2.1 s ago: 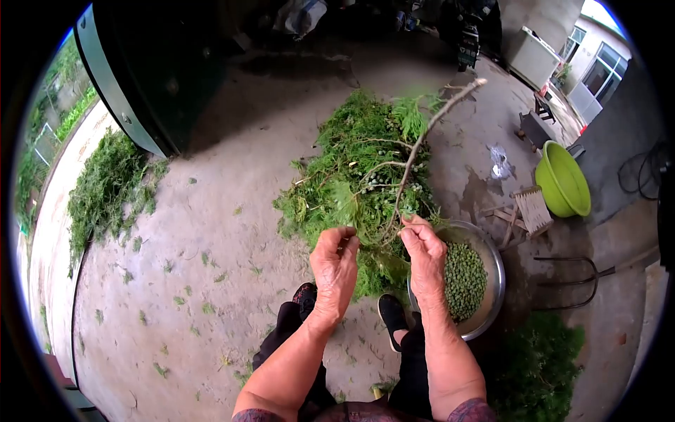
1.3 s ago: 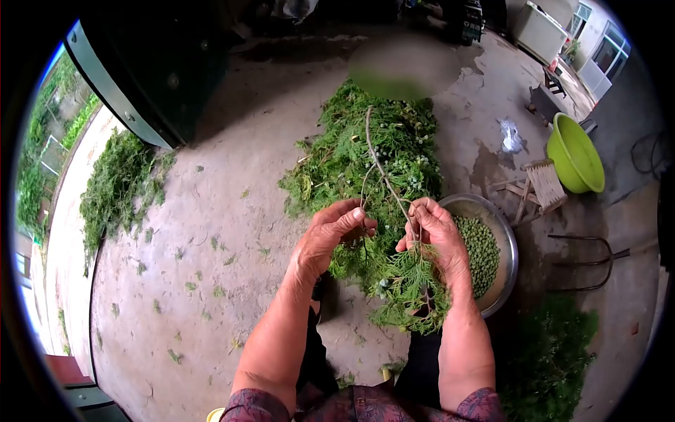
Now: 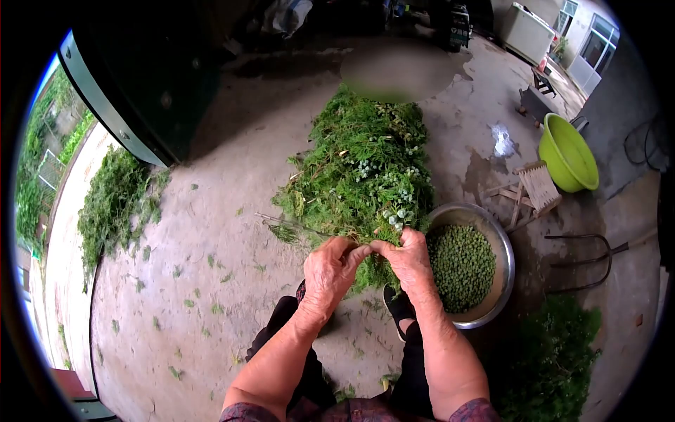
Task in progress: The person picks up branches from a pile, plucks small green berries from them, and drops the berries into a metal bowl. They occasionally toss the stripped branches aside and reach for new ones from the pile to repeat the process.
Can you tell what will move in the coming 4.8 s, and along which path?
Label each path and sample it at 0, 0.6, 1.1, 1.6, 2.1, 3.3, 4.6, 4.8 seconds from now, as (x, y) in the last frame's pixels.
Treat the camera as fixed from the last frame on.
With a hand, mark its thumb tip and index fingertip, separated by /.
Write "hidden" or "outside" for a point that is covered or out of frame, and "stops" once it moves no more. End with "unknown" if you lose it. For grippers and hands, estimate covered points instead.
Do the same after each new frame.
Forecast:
cypress branch with long woody stem: (353, 238) (354, 256) (355, 265) (352, 263) (352, 266) (357, 258) (363, 261) (355, 260)
handful of small green berries: hidden hidden (396, 235) (418, 219) hidden (416, 235) (425, 236) (426, 236)
left hand: (373, 251)/(352, 251) (373, 256)/(371, 260) (374, 271)/(370, 270) (367, 276)/(360, 275) (368, 280)/(362, 276) (368, 264)/(367, 269) (365, 264)/(357, 265) (353, 259)/(345, 267)
right hand: (371, 241)/(375, 237) (414, 215)/(399, 220) (391, 239)/(394, 227) (424, 217)/(418, 211) (379, 254)/(385, 254) (401, 233)/(401, 226) (392, 232)/(388, 236) (425, 218)/(418, 225)

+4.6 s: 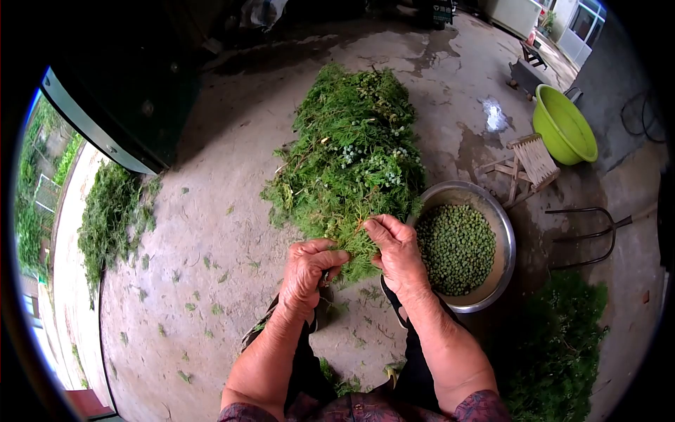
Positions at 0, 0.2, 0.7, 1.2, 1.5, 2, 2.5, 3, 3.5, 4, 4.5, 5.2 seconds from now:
cypress branch with long woody stem: (340, 253) (331, 254) (331, 245) (316, 252) (321, 255) (396, 207) (369, 232) (359, 276) (356, 269) (339, 302) (330, 405) outside
handful of small green berries: (407, 222) (409, 222) (363, 267) hidden hidden hidden hidden hidden hidden hidden hidden hidden
handful of small green berries: hidden hidden hidden hidden hidden hidden hidden hidden hidden hidden (373, 373) outside
left hand: (343, 256)/(334, 258) (329, 252)/(320, 262) (325, 240)/(317, 253) (288, 227)/(296, 238) (280, 230)/(292, 239) (298, 224)/(304, 213) (328, 230)/(324, 214) (364, 255)/(354, 221) (351, 248)/(346, 240) (344, 270)/(339, 273) (330, 379)/(335, 372) outside
right hand: (368, 220)/(366, 225) (405, 202)/(399, 210) (360, 236)/(353, 231) (466, 215)/(473, 208) (359, 247)/(354, 252) (381, 203)/(375, 200) (346, 261)/(340, 256) (350, 267)/(341, 265) (365, 240)/(358, 238) (352, 268)/(361, 242) (355, 382)/(369, 363) outside

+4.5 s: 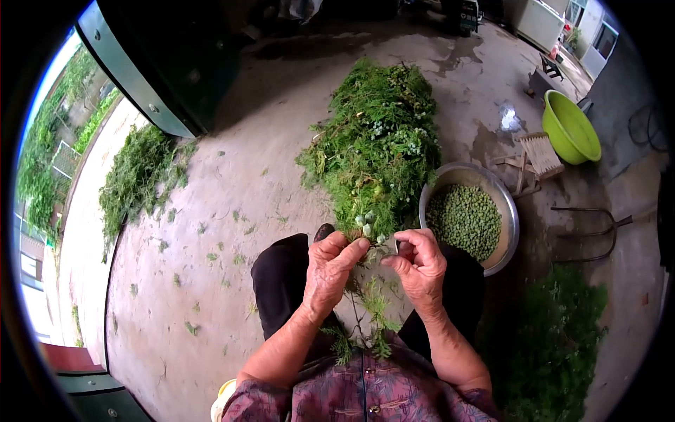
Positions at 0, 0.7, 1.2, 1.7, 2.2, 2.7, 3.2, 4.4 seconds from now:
cypress branch with long woody stem: (361, 276) (331, 324) (352, 329) (349, 311) (345, 307) (339, 312) (343, 321) (336, 319)
handful of small green berries: (399, 247) (382, 281) (397, 285) (410, 289) hidden hidden hidden (439, 259)
left hand: (365, 243)/(369, 241) (340, 308)/(336, 316) (362, 311)/(348, 321) (339, 291)/(347, 290) (344, 275)/(346, 245) (357, 269)/(362, 253) (363, 276)/(362, 262) (334, 250)/(337, 247)
right hand: (383, 257)/(396, 234) (394, 275)/(377, 271) (347, 306)/(367, 288) (412, 264)/(402, 267) (355, 276)/(347, 282) (341, 291)/(338, 291) (381, 262)/(375, 244) (451, 229)/(432, 226)

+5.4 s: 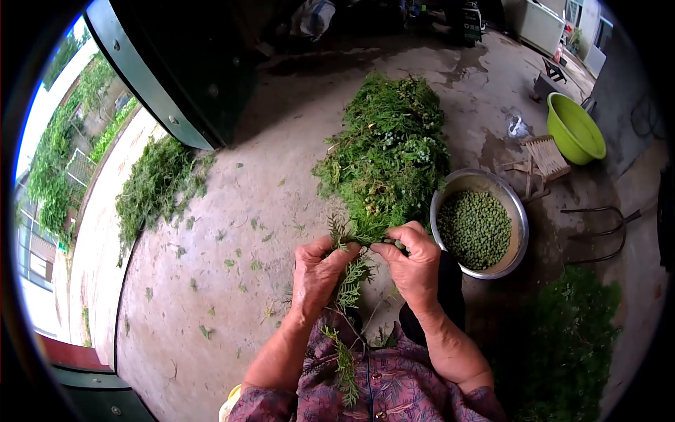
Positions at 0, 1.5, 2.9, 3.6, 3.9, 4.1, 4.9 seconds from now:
cypress branch with long woody stem: (346, 290) (352, 291) (307, 259) (288, 234) (290, 202) (297, 179) (137, 245)
left hand: (354, 247)/(357, 241) (353, 240)/(348, 238) (269, 186)/(280, 190) (216, 168)/(227, 164) (187, 189)/(202, 184) (235, 232)/(246, 230) (139, 263)/(133, 266)
right hand: (378, 240)/(388, 232) (376, 257)/(377, 247) (498, 185)/(503, 181) (402, 279)/(396, 263) (392, 266)/(401, 264) (360, 252)/(374, 259) (323, 268)/(320, 266)

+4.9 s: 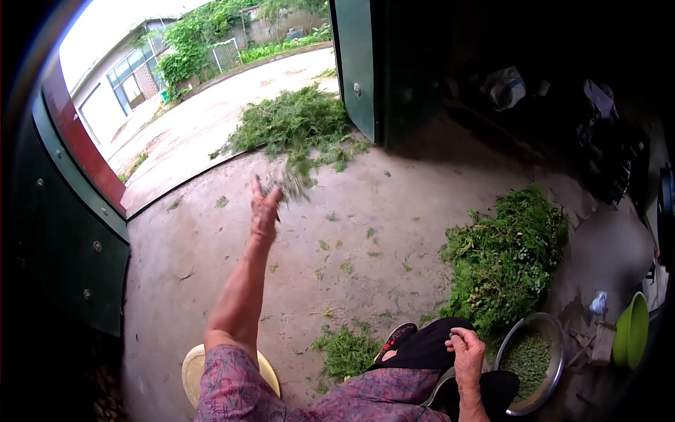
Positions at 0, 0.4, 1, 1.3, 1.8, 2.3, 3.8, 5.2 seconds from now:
leafy cypress branch with berries: hidden hidden hidden hidden hidden (492, 288) (526, 282) (533, 293)
left hand: (283, 198)/(264, 190) (416, 242)/(413, 233) (513, 311)/(513, 303) (498, 258)/(495, 255) (491, 240)/(491, 240) (500, 245)/(499, 246) (536, 290)/(534, 285) (539, 294)/(535, 294)
right hand: (455, 336)/(452, 332) (465, 346)/(462, 343) (489, 359)/(486, 355) (479, 350)/(477, 348) (501, 310)/(503, 308) (504, 293)/(506, 292) (537, 286)/(543, 281) (553, 290)/(553, 290)

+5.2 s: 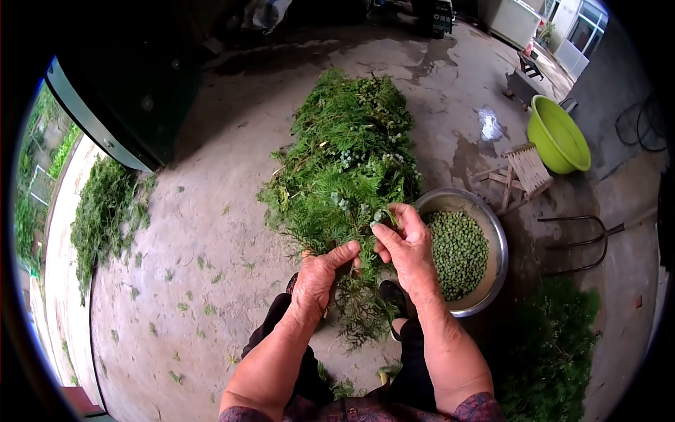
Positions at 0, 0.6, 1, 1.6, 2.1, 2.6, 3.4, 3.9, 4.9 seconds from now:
leafy cypress branch with berries: (346, 248) (348, 253) (348, 273) (323, 368) (315, 421) outside (340, 421) (330, 414) (329, 395)
handful of small green berries: (380, 216) (393, 224) (402, 229) (398, 315) (387, 400) (382, 394) (405, 381) (398, 405) hidden
left hand: (357, 245)/(353, 245) (360, 252)/(356, 251) (343, 266)/(343, 278) (321, 360)/(328, 370) (297, 413)/(305, 412) (331, 421)/(337, 419) (332, 414)/(339, 416) (335, 414)/(339, 409) (327, 394)/(333, 392)
right hand: (378, 221)/(382, 216) (377, 229)/(379, 219) (408, 225)/(400, 220) (355, 349)/(357, 330) (378, 408)/(376, 388) (378, 395)/(380, 385) (397, 384)/(393, 375) (379, 408)/(385, 398) (525, 263)/(512, 255)

